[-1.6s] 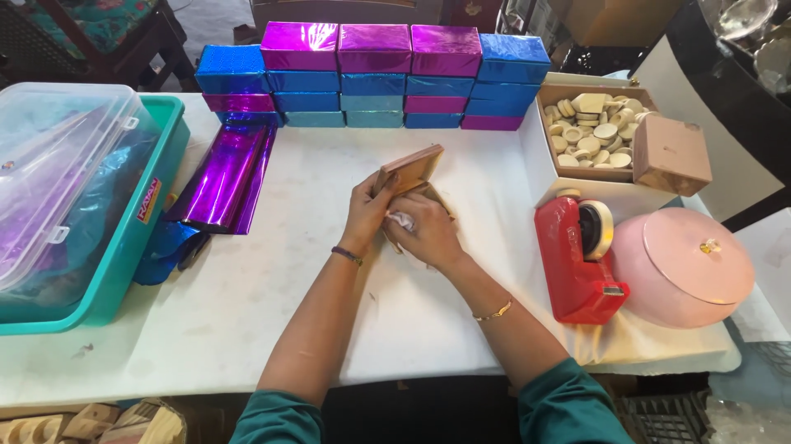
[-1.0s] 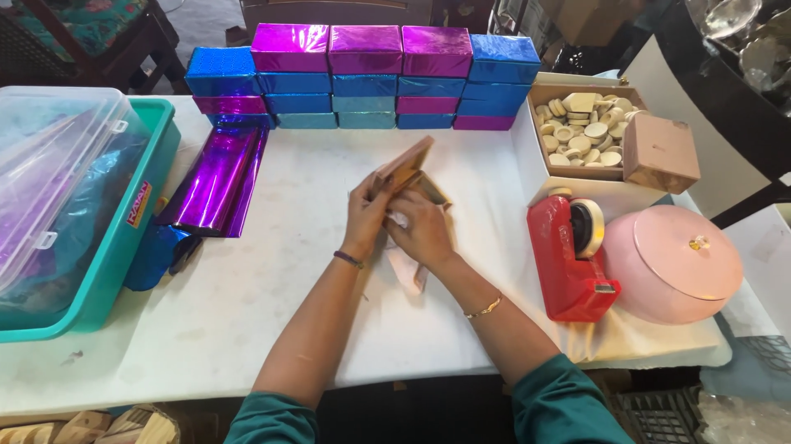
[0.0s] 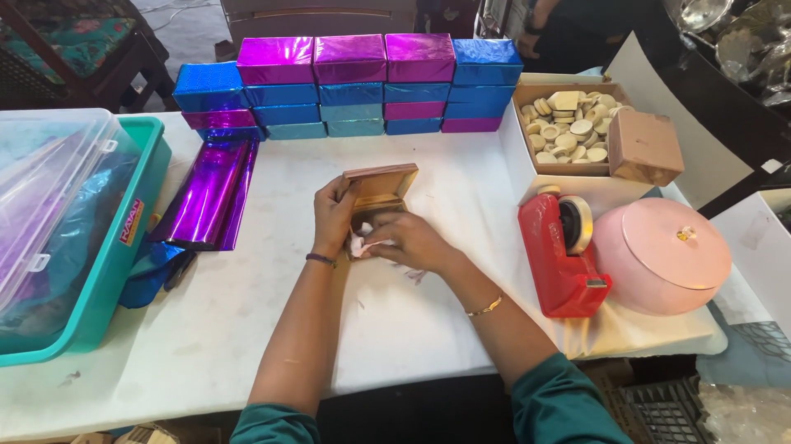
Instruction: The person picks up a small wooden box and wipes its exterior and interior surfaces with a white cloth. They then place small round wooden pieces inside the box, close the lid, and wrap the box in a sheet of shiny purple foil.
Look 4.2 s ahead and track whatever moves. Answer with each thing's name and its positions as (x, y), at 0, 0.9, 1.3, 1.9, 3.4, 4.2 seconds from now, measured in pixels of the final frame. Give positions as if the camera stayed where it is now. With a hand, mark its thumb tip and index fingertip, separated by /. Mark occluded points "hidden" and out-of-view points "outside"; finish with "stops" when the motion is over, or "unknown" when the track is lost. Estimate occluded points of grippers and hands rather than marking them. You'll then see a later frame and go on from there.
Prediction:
white wiping cloth: (366, 244) (399, 243) (377, 244) (403, 217) (372, 223) (389, 224)
left hand: (358, 181)/(361, 187) (345, 179)/(330, 198) (350, 180)/(336, 197) (355, 180)/(347, 195) (357, 183)/(353, 186) (367, 184)/(362, 187)
right hand: (373, 253)/(368, 244) (396, 241)/(387, 231) (384, 246)/(376, 235) (404, 208)/(401, 197) (377, 232)/(377, 220) (384, 219)/(389, 215)

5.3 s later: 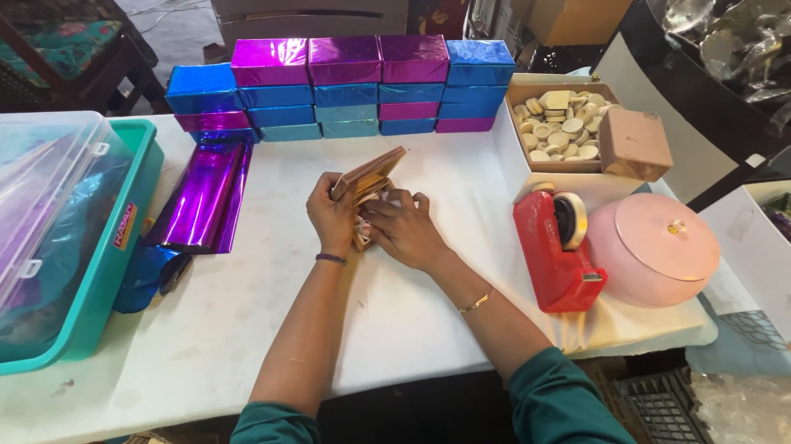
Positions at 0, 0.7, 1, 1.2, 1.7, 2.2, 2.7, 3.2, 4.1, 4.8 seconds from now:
white wiping cloth: (366, 226) (367, 227) (385, 212) (382, 213) (382, 219) (384, 222) (384, 224) (399, 216) (426, 202) (381, 206)
left hand: (352, 178)/(347, 187) (359, 183)/(353, 181) (363, 189)/(358, 180) (362, 189)/(359, 181) (369, 191)/(361, 183) (370, 191)/(361, 183) (383, 190)/(364, 185) (370, 191)/(362, 184) (352, 177)/(346, 183) (356, 180)/(349, 183)
right hand: (368, 232)/(363, 218) (369, 230)/(365, 213) (377, 216)/(381, 195) (377, 220)/(384, 198) (378, 228)/(383, 197) (379, 231)/(380, 192) (381, 229)/(381, 203) (379, 233)/(376, 219) (438, 210)/(427, 184) (390, 222)/(382, 202)

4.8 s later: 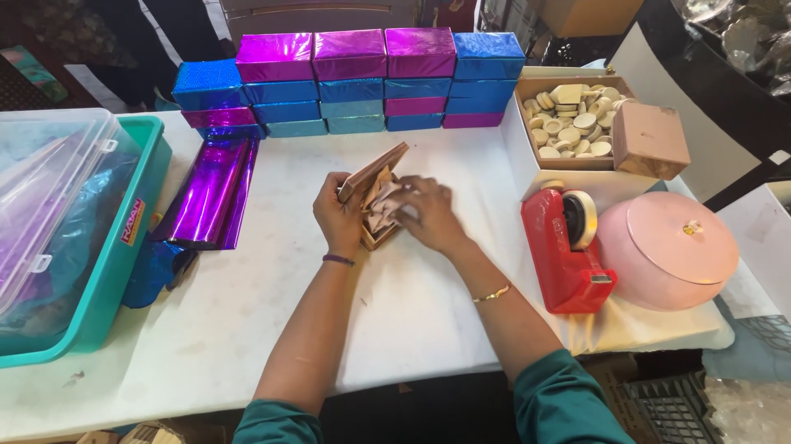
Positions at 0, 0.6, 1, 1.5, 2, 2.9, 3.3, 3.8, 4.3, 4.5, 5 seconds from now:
white wiping cloth: (386, 205) (395, 208) (378, 221) (384, 211) (380, 215) (368, 222) (375, 226) (385, 210) (386, 218) (385, 220) (387, 212)
left hand: (360, 179)/(353, 182) (372, 191)/(365, 184) (367, 182)/(359, 185) (362, 179)/(356, 184) (363, 184)/(356, 185) (350, 178)/(344, 184) (366, 184)/(357, 184) (366, 191)/(361, 183) stops
right hand: (394, 221)/(386, 201) (401, 215)/(397, 200) (391, 226)/(378, 213) (384, 225)/(383, 204) (378, 225)/(380, 201) (370, 227)/(366, 216) (371, 231)/(373, 215) (381, 219)/(391, 200) (382, 229)/(382, 200) (382, 229)/(383, 200) (377, 224)/(387, 198)

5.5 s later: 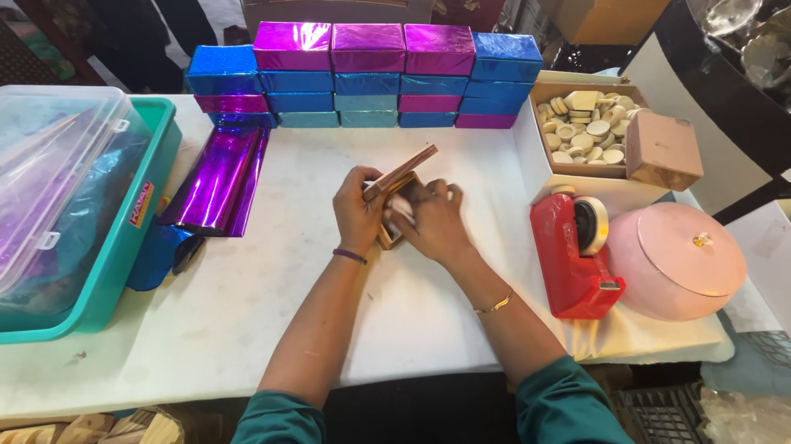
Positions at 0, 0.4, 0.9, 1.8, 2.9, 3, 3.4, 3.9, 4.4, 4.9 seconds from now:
small hinged wooden box: (398, 190) (405, 189) (400, 188) (375, 196) (383, 201) (383, 201) (382, 202) (282, 157) (276, 183) (218, 210)
white wiping cloth: (399, 211) (399, 217) (399, 224) (388, 214) (397, 208) (397, 214) (450, 173) (441, 162) (415, 164) (389, 166)
left hand: (387, 184)/(378, 179) (394, 188)/(387, 179) (390, 183)/(381, 177) (366, 173)/(326, 134) unknown
right hand: (393, 215)/(402, 203) (393, 223)/(396, 203) (391, 227)/(387, 210) (385, 224)/(386, 211) (394, 222)/(391, 210) (388, 223)/(388, 213) (459, 158)/(452, 160) (424, 188)/(428, 170) (241, 284)/(237, 254) (384, 160)/(389, 141)

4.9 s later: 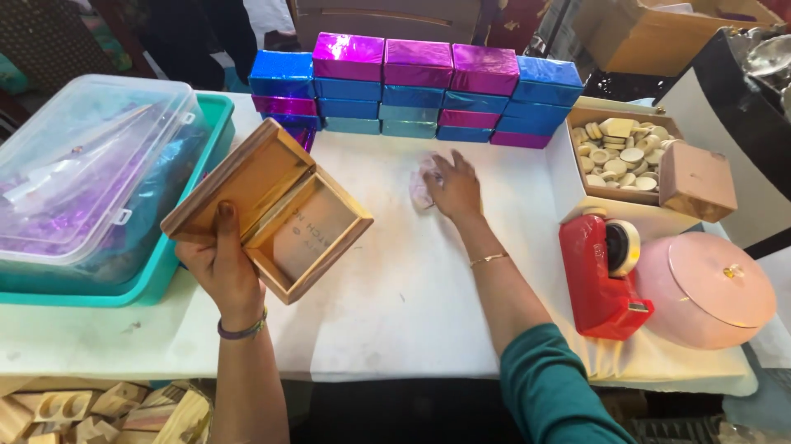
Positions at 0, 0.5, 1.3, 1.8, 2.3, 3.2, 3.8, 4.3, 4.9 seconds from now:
small hinged wooden box: (274, 210) (281, 207) (277, 226) (374, 187) (414, 193) (452, 190) (456, 186) (464, 197) (473, 207)
white wiping cloth: (425, 183) (349, 240) (180, 367) (482, 176) (428, 186) (492, 169) (441, 179) (456, 173) (445, 192)
left hand: (228, 206)/(228, 194) (226, 212)/(224, 198) (205, 246)/(175, 227) (355, 176)/(351, 170) (401, 170)/(404, 169) (450, 200)/(408, 151) (423, 188)/(435, 191) (425, 189)/(438, 211) (435, 196)/(449, 213)
right hand: (421, 175)/(428, 158) (280, 313)/(272, 301) (253, 338)/(242, 313) (486, 184)/(481, 162) (443, 204)/(430, 195) (487, 165)/(473, 171) (449, 196)/(447, 181) (448, 195)/(446, 169) (451, 197)/(446, 174)

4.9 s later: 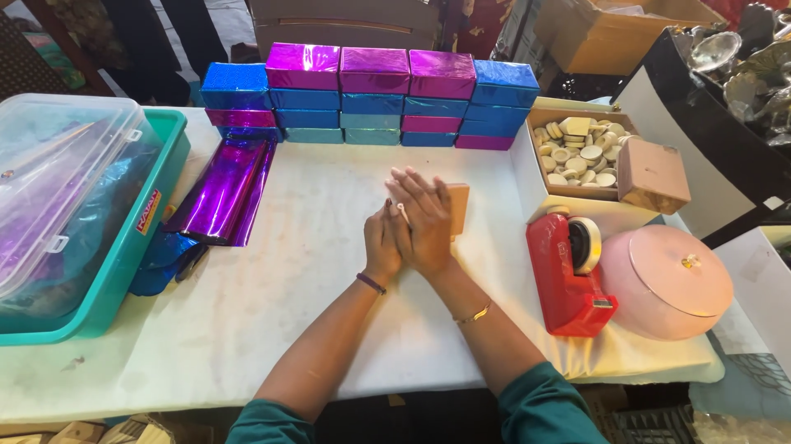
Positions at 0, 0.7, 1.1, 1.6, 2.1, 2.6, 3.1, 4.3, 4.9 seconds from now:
small hinged wooden box: (433, 210) (416, 222) (407, 218) (404, 216) (423, 210) (437, 217) (408, 215) (400, 214) (381, 208)
white wiping cloth: (398, 197) (447, 211) (425, 213) (421, 207) (450, 210) (447, 203) (410, 186) (427, 196) (410, 199)
left hand: (390, 202)/(408, 218) (412, 210)/(414, 228) (416, 212)/(418, 226) (414, 213)/(418, 226) (397, 202)/(405, 209) (437, 234)/(436, 222) (388, 193)/(404, 190) (376, 180)/(391, 186) (360, 178)/(374, 184)
right hand: (404, 202)/(398, 179) (455, 174)/(447, 193) (430, 190)/(427, 204) (424, 193)/(419, 204) (478, 170)/(456, 182) (431, 192)/(443, 192) (415, 192)/(420, 164) (434, 186)/(428, 153) (418, 190)/(413, 157)

